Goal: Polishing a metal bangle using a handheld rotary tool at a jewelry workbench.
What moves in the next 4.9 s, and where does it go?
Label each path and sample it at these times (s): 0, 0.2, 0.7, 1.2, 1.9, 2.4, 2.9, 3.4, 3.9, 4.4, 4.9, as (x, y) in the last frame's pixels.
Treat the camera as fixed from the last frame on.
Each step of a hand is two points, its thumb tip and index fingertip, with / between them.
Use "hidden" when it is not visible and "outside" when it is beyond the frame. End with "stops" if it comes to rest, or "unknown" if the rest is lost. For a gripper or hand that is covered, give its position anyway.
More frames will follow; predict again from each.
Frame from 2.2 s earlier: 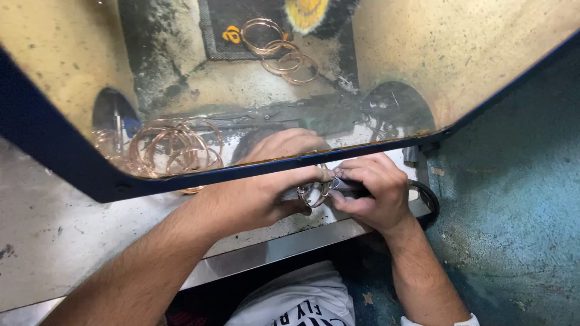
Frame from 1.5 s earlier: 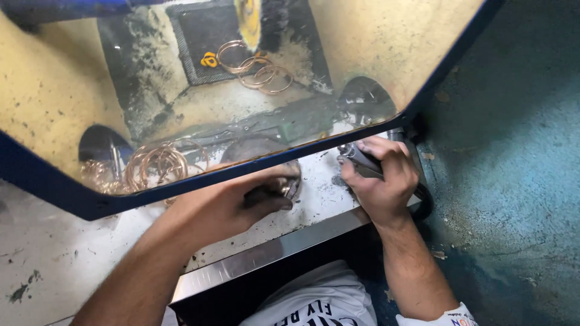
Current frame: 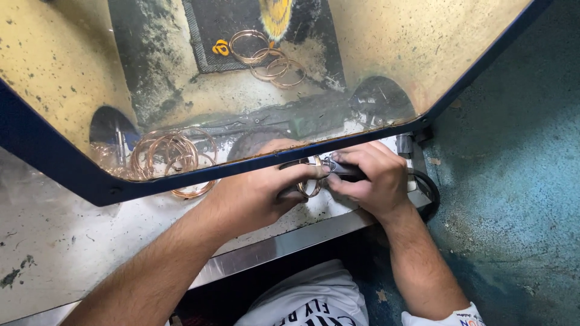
handheld rotary tool: (346, 169) (346, 179) (346, 179) (347, 170) (347, 168) (367, 169) (349, 177) stops
left hand: (308, 195)/(323, 173) (308, 201)/(320, 180) (308, 198)/(332, 165) (307, 203)/(325, 173) (308, 202)/(323, 168) (315, 200)/(311, 153) (308, 203)/(324, 156) (310, 209)/(323, 156) (311, 200)/(323, 155) (312, 198)/(322, 160) (303, 196)/(320, 162)
right hand: (325, 170)/(338, 162) (322, 182)/(334, 172) (328, 185)/(332, 168) (331, 173)/(336, 159) (329, 171)/(339, 156) (351, 175)/(367, 159) (337, 182)/(339, 163) (335, 175)/(346, 159) (337, 175)/(338, 163) (330, 175)/(336, 164) (335, 175)/(338, 163)

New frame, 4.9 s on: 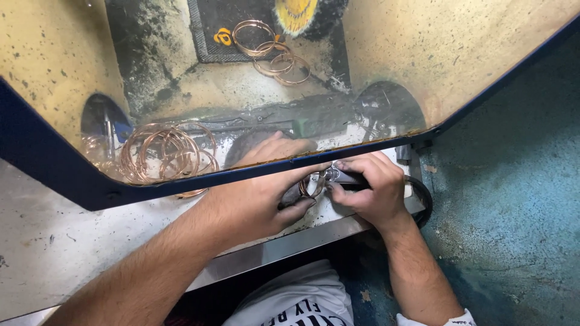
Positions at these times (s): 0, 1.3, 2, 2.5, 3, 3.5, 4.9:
handheld rotary tool: (350, 179) (352, 178) (371, 174) (347, 175) stops
left hand: (307, 201)/(329, 167) (317, 205)/(333, 164) (305, 210)/(331, 162) (316, 203)/(322, 158) (310, 201)/(314, 158) stops
right hand: (336, 178)/(341, 167) (330, 179)/(342, 164) (357, 169)/(369, 161) (336, 176)/(339, 164) (329, 177)/(335, 165) stops

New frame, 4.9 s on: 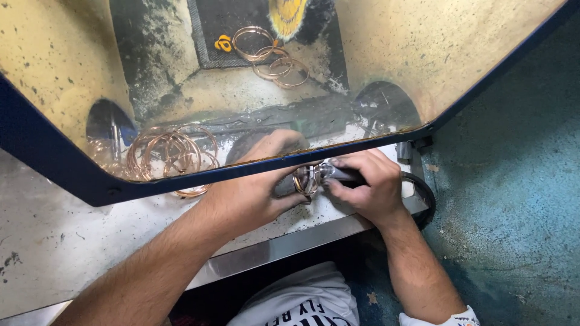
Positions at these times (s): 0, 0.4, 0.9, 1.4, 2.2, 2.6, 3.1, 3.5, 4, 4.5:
handheld rotary tool: (344, 174) (377, 169) (391, 190) (373, 202) (379, 208) (398, 213) (386, 221) (387, 214) (399, 200) (339, 215)
rose-gold bangle: (306, 180) (310, 175) (327, 197) (336, 205) (335, 215) (341, 199) (342, 214) (336, 204) (341, 191) (291, 189)
left hand: (310, 196)/(310, 158) (309, 198)/(311, 159) (323, 227)/(343, 185) (333, 234)/(343, 191) (334, 232)/(340, 215) (337, 232)/(346, 173) (338, 252)/(360, 201) (325, 224)/(351, 180) (316, 208)/(334, 181) (283, 167)/(310, 156)
right hand: (327, 177)/(336, 163) (358, 178)/(380, 157) (359, 188)/(377, 171) (343, 208)/(347, 189) (355, 212)/(356, 200) (360, 219)/(380, 198) (355, 225)/(373, 206) (358, 219)/(369, 193) (357, 198)/(374, 174) (311, 231)/(340, 195)

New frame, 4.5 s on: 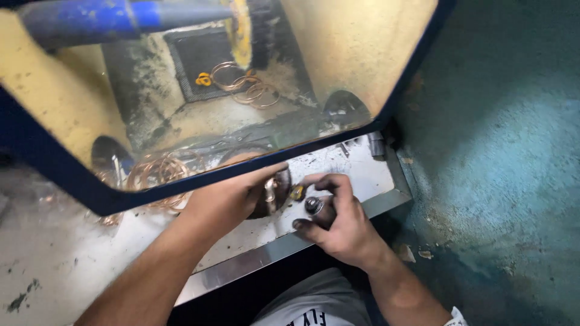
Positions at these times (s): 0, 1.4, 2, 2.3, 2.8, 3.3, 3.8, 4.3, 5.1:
handheld rotary tool: (319, 209) (317, 184) (317, 182) (316, 182) (348, 164) (347, 164) (349, 166) stops
rose-gold bangle: (273, 191) (289, 185) (287, 184) (286, 184) (282, 192) (280, 196) (181, 256) outside outside
left hand: (264, 173)/(286, 160) (276, 168)/(274, 167) (275, 166)/(274, 166) (275, 168)/(274, 165) (279, 173)/(290, 172) (283, 233)/(302, 181) (182, 293)/(190, 242) (207, 264)/(201, 233) (235, 94)/(240, 103)
right hand: (295, 226)/(318, 191) (295, 192)/(305, 176) (297, 191)/(307, 175) (297, 189)/(308, 176) (327, 164)/(349, 156) (335, 161)/(348, 155) (338, 165)/(348, 155) (336, 167)/(349, 154) (331, 165)/(348, 154)

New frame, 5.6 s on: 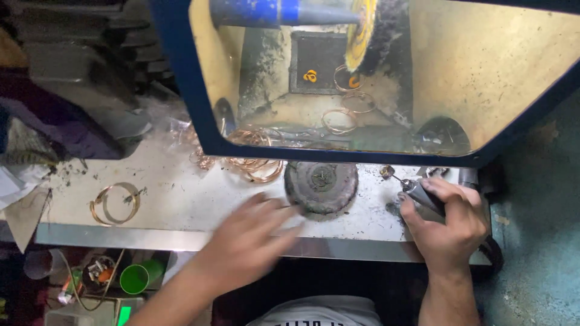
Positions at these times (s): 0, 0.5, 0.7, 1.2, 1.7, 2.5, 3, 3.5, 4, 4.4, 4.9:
handheld rotary tool: (424, 197) (423, 196) (424, 198) (427, 196) (425, 197) (425, 196) (428, 194) (406, 194) (396, 186) (414, 192) (393, 194)
rose-gold bangle: (340, 120) (340, 120) (340, 120) (340, 120) (340, 120) (340, 120) (349, 174) (351, 178) (360, 172) (347, 178) (351, 179)
bunch of rose-gold bangles: (253, 156) (253, 156) (253, 156) (247, 180) (241, 205) (162, 200) stops
left hand: (282, 238)/(301, 227) (183, 211)/(189, 199) (218, 178)/(212, 160) (309, 193)/(325, 141) (266, 229)/(268, 192) (306, 185)/(338, 167) (338, 189)/(335, 184) (347, 198)/(346, 165) (351, 191)/(364, 141) (344, 199)/(354, 159) (347, 203)/(359, 166)
right hand: (412, 191)/(425, 187) (408, 189)/(425, 183) (405, 192)/(424, 186) (410, 190)/(428, 186) (407, 191)/(426, 188) (410, 190)/(426, 185) (404, 186)/(426, 181) (398, 191)/(413, 178) (388, 190)/(402, 178) (398, 192)/(419, 174) (374, 194)/(391, 184)

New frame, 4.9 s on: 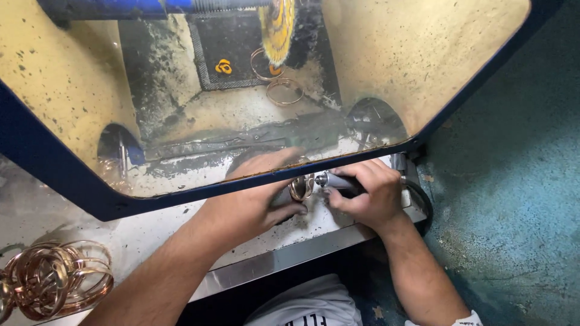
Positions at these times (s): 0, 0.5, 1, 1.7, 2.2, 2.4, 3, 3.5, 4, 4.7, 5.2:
left hand: (301, 208)/(305, 166) (304, 200)/(321, 171) (306, 202)/(308, 160) (307, 199)/(316, 169) (305, 201)/(307, 160) (306, 202)/(326, 174) (306, 204)/(320, 172) (303, 203)/(322, 180) (307, 212)/(315, 165) (308, 202)/(322, 176) (299, 210)/(320, 182)

